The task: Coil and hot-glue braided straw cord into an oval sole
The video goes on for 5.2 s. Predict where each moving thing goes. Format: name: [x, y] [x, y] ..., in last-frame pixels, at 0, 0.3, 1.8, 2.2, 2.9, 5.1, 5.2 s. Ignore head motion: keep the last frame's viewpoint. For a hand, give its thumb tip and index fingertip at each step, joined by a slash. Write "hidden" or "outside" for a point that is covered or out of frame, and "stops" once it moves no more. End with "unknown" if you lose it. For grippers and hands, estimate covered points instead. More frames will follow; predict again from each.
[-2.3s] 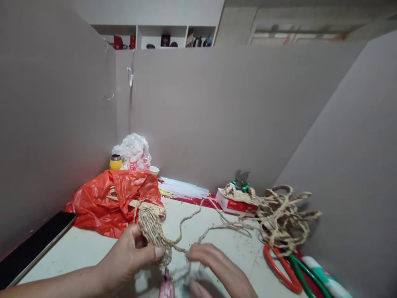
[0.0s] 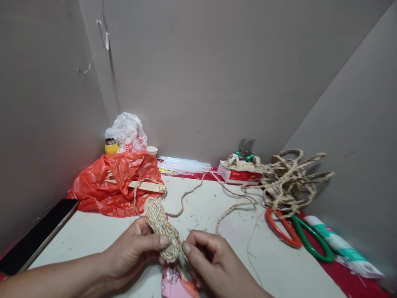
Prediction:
coiled straw cord sole: [162, 228] [161, 226] [159, 222] [159, 222] [160, 224] [175, 246] [174, 247]
left hand: [172, 241]/[174, 241] [172, 240]/[174, 240] [170, 233]/[173, 232] [172, 234]/[175, 236] [172, 237]/[174, 233] [171, 247]/[175, 239] [171, 248]/[176, 240]
right hand: [181, 244]/[190, 265] [179, 239]/[185, 258] [178, 246]/[181, 232] [182, 249]/[179, 241] [172, 251]/[174, 256] unknown

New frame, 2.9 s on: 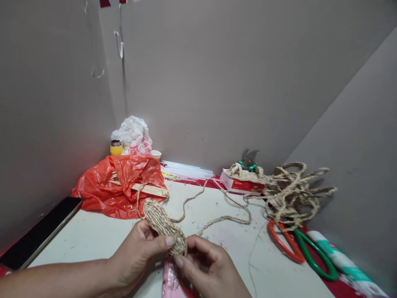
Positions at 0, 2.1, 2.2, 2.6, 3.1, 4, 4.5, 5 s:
coiled straw cord sole: [165, 227] [180, 250] [179, 251] [179, 251] [179, 253] [173, 254] stops
left hand: [178, 241]/[179, 237] [175, 250]/[180, 243] [176, 251]/[180, 244] [175, 254]/[177, 239] [176, 253]/[182, 243] [174, 231]/[192, 262] [173, 233]/[192, 268] [173, 232]/[195, 267]

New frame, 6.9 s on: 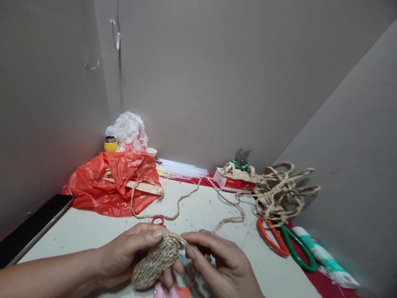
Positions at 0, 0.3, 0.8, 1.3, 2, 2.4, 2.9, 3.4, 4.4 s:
coiled straw cord sole: [156, 260] [166, 244] [167, 247] [167, 251] [169, 256] [201, 235] [184, 238] [164, 276] [164, 276]
left hand: [166, 233]/[181, 256] [173, 249]/[180, 249] [170, 255]/[180, 238] [172, 251]/[184, 247] [165, 253]/[170, 223] [146, 236]/[142, 256] [160, 289]/[144, 276] [132, 228]/[118, 249] [175, 205]/[178, 227]
right hand: [188, 248]/[177, 244] [186, 242]/[183, 237] [176, 251]/[181, 254] [173, 254]/[178, 255] [178, 248]/[181, 246] [208, 221]/[207, 218] [200, 218]/[202, 212] [202, 216]/[200, 206] [212, 242]/[210, 230]

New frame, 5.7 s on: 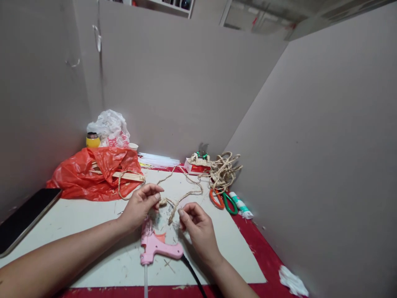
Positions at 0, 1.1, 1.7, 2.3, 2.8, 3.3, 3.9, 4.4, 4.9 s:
coiled straw cord sole: [161, 203] [161, 203] [161, 203] [161, 203] [161, 203] [150, 204] [154, 195] [161, 190] [170, 189]
pink hot glue gun: [154, 246] [154, 246] [154, 246] [154, 246] [152, 245] [193, 234] [188, 200] [185, 181] [194, 185]
left hand: [163, 196]/[162, 193] [173, 211]/[172, 202] [173, 212]/[174, 203] [160, 185]/[158, 183] [152, 181]/[153, 183] [153, 194]/[153, 188] [148, 203]/[155, 193] [156, 202]/[159, 183] [176, 209]/[169, 202]
right hand: [180, 209]/[184, 215] [176, 222]/[170, 221] [182, 224]/[178, 229] [198, 194]/[198, 211] [170, 264]/[155, 246] [203, 243]/[196, 213] unknown

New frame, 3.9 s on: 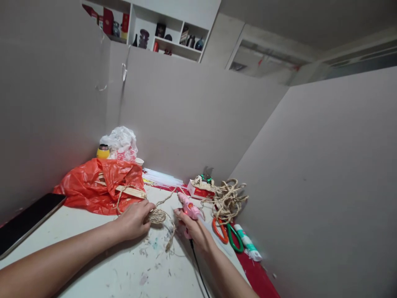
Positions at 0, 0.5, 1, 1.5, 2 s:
coiled straw cord sole: [155, 216] [161, 215] [168, 222] [161, 217] [160, 220]
pink hot glue gun: [188, 226] [187, 205] [195, 213] [201, 213] [201, 217]
left hand: [148, 223]/[156, 212] [156, 223]/[161, 202] [176, 234]/[169, 225] [173, 222]/[161, 218] [172, 223]/[164, 212]

